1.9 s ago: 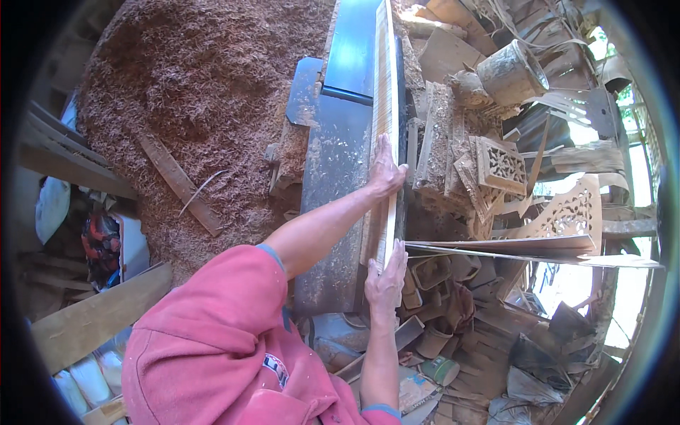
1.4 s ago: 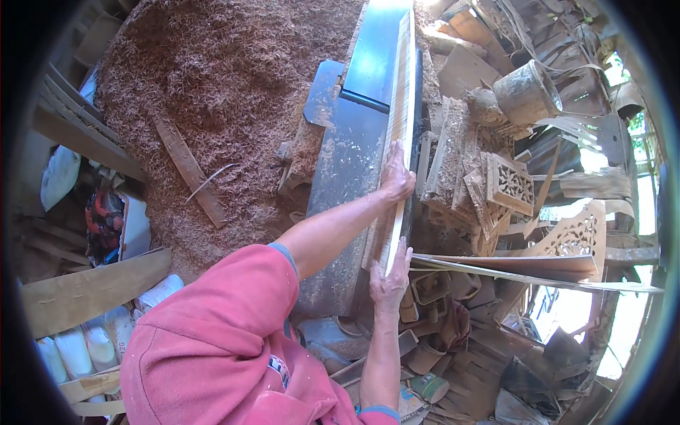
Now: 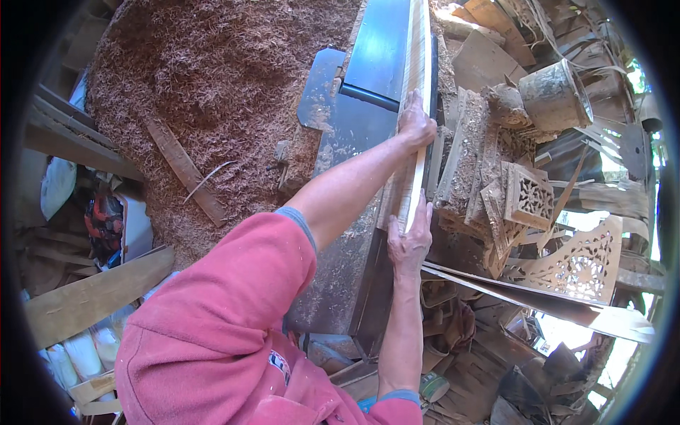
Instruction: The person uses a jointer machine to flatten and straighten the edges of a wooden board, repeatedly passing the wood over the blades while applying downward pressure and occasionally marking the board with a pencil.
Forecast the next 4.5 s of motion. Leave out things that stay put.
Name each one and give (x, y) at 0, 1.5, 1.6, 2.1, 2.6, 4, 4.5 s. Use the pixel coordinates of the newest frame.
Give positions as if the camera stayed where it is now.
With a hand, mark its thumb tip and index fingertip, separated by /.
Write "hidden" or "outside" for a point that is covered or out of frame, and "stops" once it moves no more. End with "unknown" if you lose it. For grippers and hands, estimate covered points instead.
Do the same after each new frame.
long light wooden board: (420, 85) (421, 50) (420, 48) (423, 58) (424, 66) (425, 66) (415, 19)
left hand: (428, 119)/(413, 91) (433, 72)/(419, 53) (432, 68)/(418, 50) (435, 57)/(420, 40) (437, 50)/(421, 34) (439, 36)/(423, 22) (436, 18)/(411, 6)
right hand: (395, 220)/(422, 193) (409, 151)/(433, 126) (408, 147)/(432, 123) (413, 132)/(434, 109) (416, 119)/(434, 97) (419, 89)/(432, 71) (415, 80)/(429, 64)

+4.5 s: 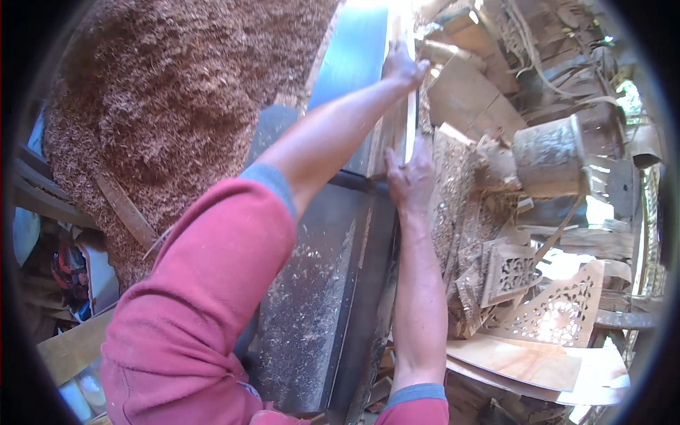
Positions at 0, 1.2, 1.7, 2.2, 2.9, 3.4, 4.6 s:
long light wooden board: (401, 64) (336, 422) outside (339, 420) (338, 392) (343, 373) (350, 353)
left hand: (427, 61)/(398, 42) (327, 384)/(351, 390) outside/(323, 393) (374, 397)/(347, 365) (369, 345)/(348, 316) (378, 318)/(355, 287) (389, 291)/(367, 257)
right hand: (393, 152)/(414, 129) outside outside outside outside (327, 412)/(355, 405) (334, 396)/(363, 385)

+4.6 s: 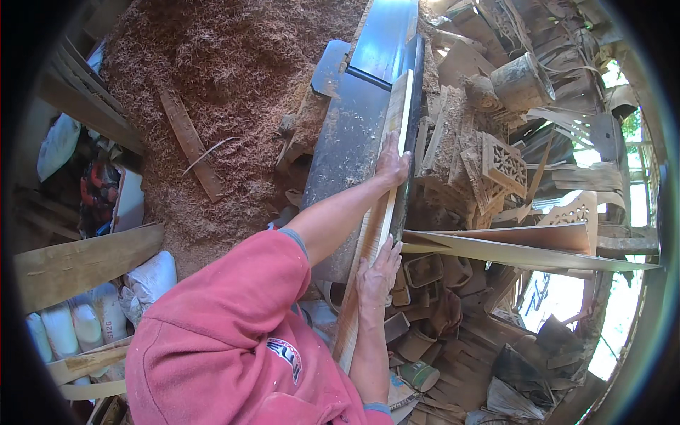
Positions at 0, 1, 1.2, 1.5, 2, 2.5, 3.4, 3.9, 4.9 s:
long light wooden board: (380, 207) (386, 194) (386, 189) (385, 183) (387, 178) (388, 170) (390, 158) (392, 147) (396, 130)
left hand: (409, 152)/(391, 130) (413, 139)/(395, 119) (413, 136)/(396, 116) (413, 131)/(397, 111) (415, 126)/(398, 106) (416, 117)/(399, 98) (417, 108)/(401, 90) (417, 97)/(400, 81) (420, 81)/(404, 68)

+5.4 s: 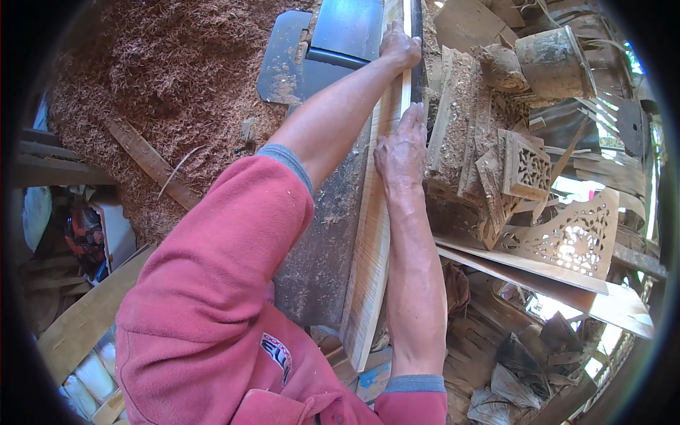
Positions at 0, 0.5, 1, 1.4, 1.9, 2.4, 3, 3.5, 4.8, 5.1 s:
long light wooden board: (389, 115) (394, 102) (400, 86) (394, 93) (391, 88) (398, 79) (392, 65) (393, 56) (393, 68) (393, 57)
left hand: (420, 41)/(394, 25) (423, 29)/(400, 15) (423, 12)/(400, 3) (399, 218)/(372, 170) (399, 264)/(380, 209) unknown
right hand: (387, 137)/(418, 107) (393, 117)/(419, 91) (395, 97)/(422, 76) (399, 91)/(417, 75) (397, 77)/(419, 61) (398, 62)/(421, 49) (398, 47)/(421, 36) (400, 38)/(420, 27) (373, 249)/(406, 215) (376, 236)/(410, 200)

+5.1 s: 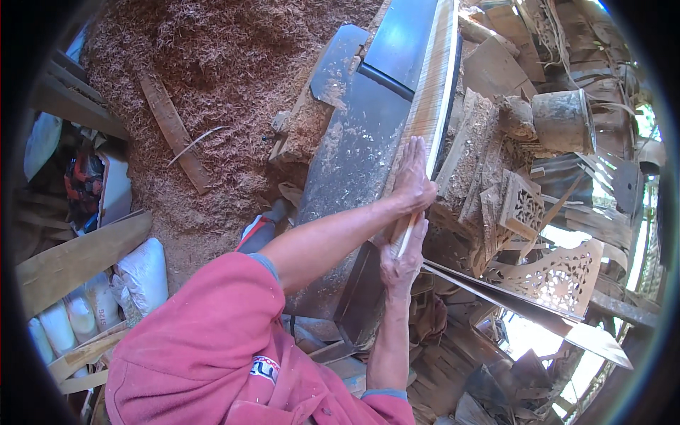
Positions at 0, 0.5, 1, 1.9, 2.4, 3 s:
long light wooden board: (433, 90) (435, 79) (436, 65) (441, 62) stops
right hand: (385, 240)/(422, 214) (396, 217)/(431, 191) (406, 198)/(439, 168) (415, 159)/(448, 132) (426, 136)/(454, 109) (430, 108)/(456, 85)

